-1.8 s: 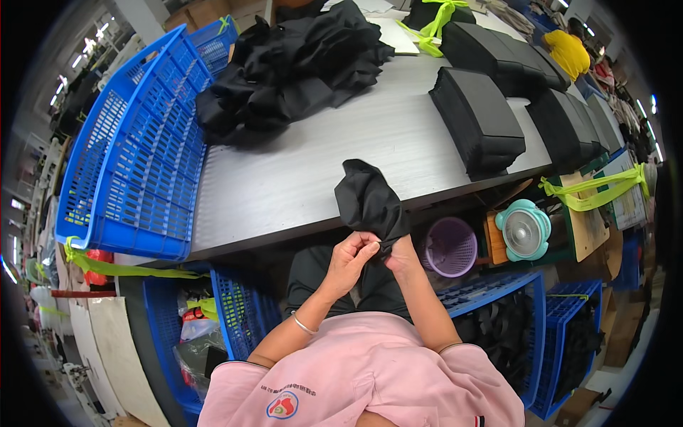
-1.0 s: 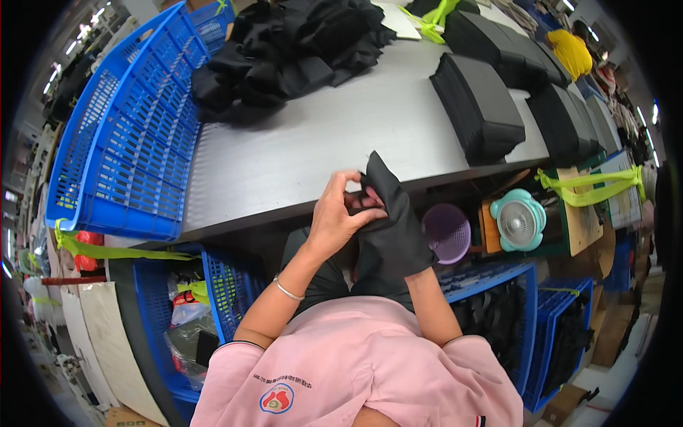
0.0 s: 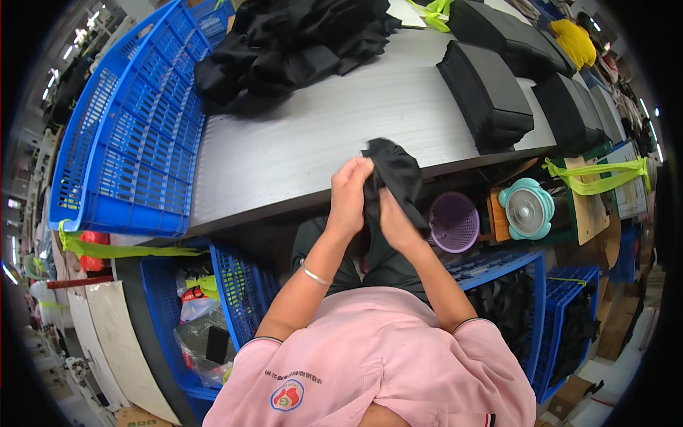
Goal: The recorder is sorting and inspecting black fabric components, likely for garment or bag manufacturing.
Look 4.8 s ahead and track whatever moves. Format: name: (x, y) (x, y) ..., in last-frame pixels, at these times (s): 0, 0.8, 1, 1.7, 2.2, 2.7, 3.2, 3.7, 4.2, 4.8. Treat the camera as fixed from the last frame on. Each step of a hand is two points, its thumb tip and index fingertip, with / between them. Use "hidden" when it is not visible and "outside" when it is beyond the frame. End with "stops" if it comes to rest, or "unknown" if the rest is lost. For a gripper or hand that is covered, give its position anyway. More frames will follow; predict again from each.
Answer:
black fabric cover with loop: (395, 179) (362, 201) (363, 192) (368, 229) (377, 210) (336, 239) (332, 245) (338, 243) (330, 246) (345, 229)
left hand: (368, 159)/(376, 165) (338, 180)/(353, 177) (342, 184)/(340, 171) (354, 222)/(362, 225) (375, 273)/(383, 247) (358, 186)/(355, 162) (343, 180)/(345, 179) (364, 222)/(368, 194) (355, 233)/(363, 204) (345, 235)/(352, 207)
right hand: (374, 189)/(373, 179) (384, 239)/(386, 239) (377, 225)/(402, 194) (382, 193)/(380, 202) (350, 234)/(348, 237) (332, 290)/(323, 279) (371, 205)/(378, 187) (367, 206)/(376, 191) (363, 217)/(372, 216) (411, 165)/(402, 161)

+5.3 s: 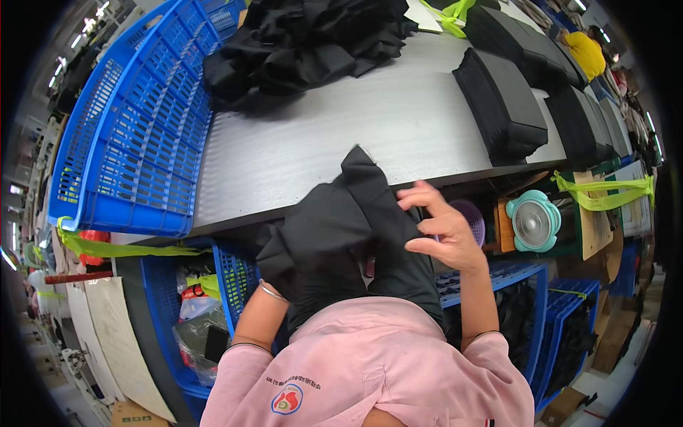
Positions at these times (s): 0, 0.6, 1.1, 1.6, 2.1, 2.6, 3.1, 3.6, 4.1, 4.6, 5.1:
black fabric cover with loop: (336, 224) (368, 141) (368, 135) (369, 122) (369, 122) (369, 122) (369, 122) (369, 118) (376, 122) (404, 147) (421, 161)
dark gray stiff panel: (511, 90) (511, 90) (511, 90) (511, 90) (511, 88) (445, 200) (425, 224) (395, 219) (387, 193) (400, 237) (413, 242)
left hand: (345, 240)/(352, 212) (357, 218)/(348, 206) (333, 161)/(333, 154) (348, 157)/(325, 133) (364, 198)/(353, 183) (425, 218)/(447, 227) (442, 233)/(448, 228) (358, 181)/(352, 169) (371, 194)/(385, 165) (380, 243)/(366, 201) (390, 230)/(402, 195)
right hand: (408, 244)/(423, 236) (440, 169)/(443, 167) (408, 176)/(415, 171) (507, 110)/(521, 103) (502, 120)/(507, 127) (436, 254)/(440, 246) (441, 271)/(457, 253) (421, 256)/(416, 242) (399, 217)/(397, 198) (420, 188)/(417, 175) (432, 198)/(422, 186)

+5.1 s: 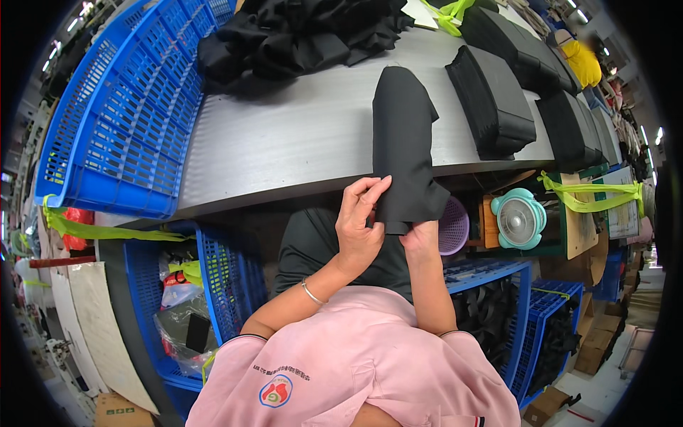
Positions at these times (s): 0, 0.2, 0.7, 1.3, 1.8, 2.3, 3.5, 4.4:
black fabric cover with loop: (406, 147) (403, 151) (406, 147) (390, 142) (395, 149) (388, 148) (381, 232) hidden
left hand: (373, 215)/(386, 178) (382, 219)/(388, 184) (381, 223)/(378, 187) (359, 212)/(350, 182) (353, 215)/(364, 197) (382, 227)/(386, 225) (346, 215)/(357, 206) (325, 156)/(323, 148)
right hand: (416, 185)/(406, 173) (418, 187)/(405, 176) (411, 186)/(402, 173) (376, 189)/(377, 181) (372, 201)/(374, 186) (363, 201)/(369, 199) (403, 236)/(404, 231) (517, 284)/(528, 281)

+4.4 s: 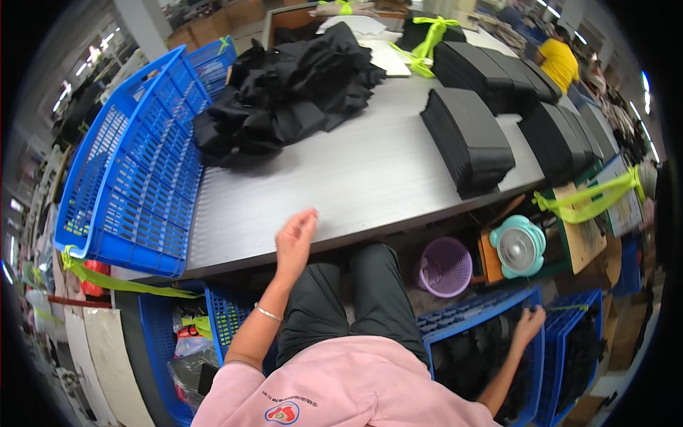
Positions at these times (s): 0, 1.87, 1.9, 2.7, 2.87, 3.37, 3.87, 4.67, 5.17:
black fabric cover with loop: hidden (339, 246) (345, 247) (358, 286) (383, 303) (319, 274) (309, 272) (308, 241) (337, 192)
left hand: (311, 221)/(310, 213) (313, 192)/(314, 198) (321, 200)/(321, 205) (337, 248)/(352, 254) (366, 282)/(382, 277) (365, 242)/(360, 215) (335, 245)/(330, 219) (313, 236)/(326, 223) (306, 240)/(312, 234)
right hand: (525, 311)/(536, 306) (370, 301)/(379, 291) (375, 294)/(389, 279) (366, 241)/(361, 242) (333, 258)/(331, 262) (349, 288)/(346, 292) (366, 263)/(354, 252) (365, 258)/(367, 256) (399, 174)/(399, 166)

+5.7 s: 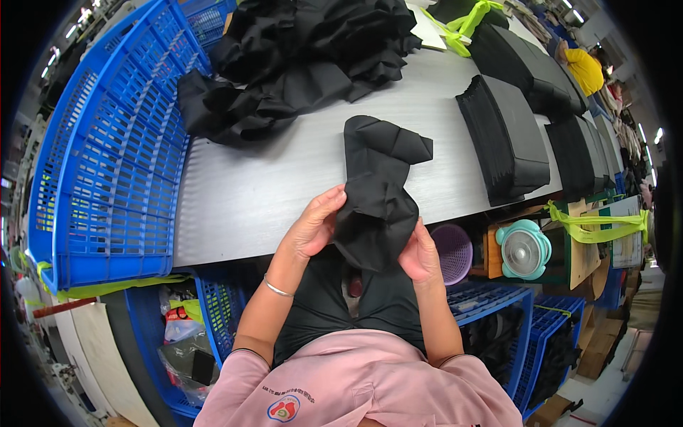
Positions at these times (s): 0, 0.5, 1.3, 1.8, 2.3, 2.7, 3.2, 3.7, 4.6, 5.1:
black fabric cover with loop: (379, 192) (379, 192) (368, 170) (370, 162) (370, 162) (370, 162) (370, 162) (370, 162) (404, 183) (422, 203)
dark gray stiff panel: (515, 117) (515, 117) (515, 117) (515, 117) (523, 111) (437, 230) (418, 285) (389, 274) (401, 279) (407, 282)
left hand: (344, 191)/(358, 184) (359, 228)/(383, 210) (337, 197)/(338, 193) (331, 202)/(314, 172) (353, 251)/(349, 231) (404, 263)/(427, 263) (412, 290)/(446, 271) (405, 288)/(418, 278) (399, 267)/(421, 255) (401, 294)/(390, 249)
right hand: (414, 218)/(398, 208) (395, 223)/(398, 208) (374, 228)/(386, 208) (432, 190)/(450, 167) (524, 139)/(525, 147) (424, 279)/(430, 275) (430, 335)/(424, 335) (424, 319)/(435, 308) (397, 257)/(401, 242) (436, 239)/(422, 220)

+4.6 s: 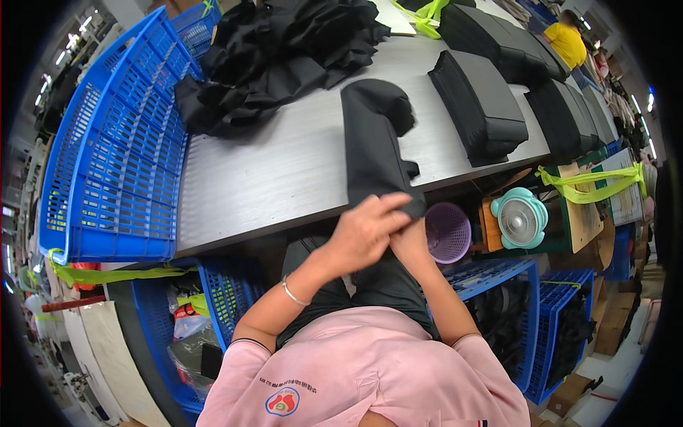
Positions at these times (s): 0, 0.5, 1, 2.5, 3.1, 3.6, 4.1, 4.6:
black fabric cover with loop: (377, 147) (397, 165) (400, 170) (369, 165) (384, 167) (382, 180) (353, 237) (368, 270)
left hand: (381, 225)/(400, 210) (386, 251)/(364, 199) (371, 245)/(381, 209) (334, 231)/(331, 202) (363, 234)/(366, 227) (356, 256)/(364, 232) (334, 244)/(346, 237) (348, 265)/(362, 253)
right hand: (382, 220)/(384, 205) (413, 195)/(400, 181) (424, 201)/(408, 188) (358, 222)/(359, 197) (359, 221)/(359, 210) (365, 240)/(370, 236) (395, 253)/(400, 248) (386, 287)/(389, 271)

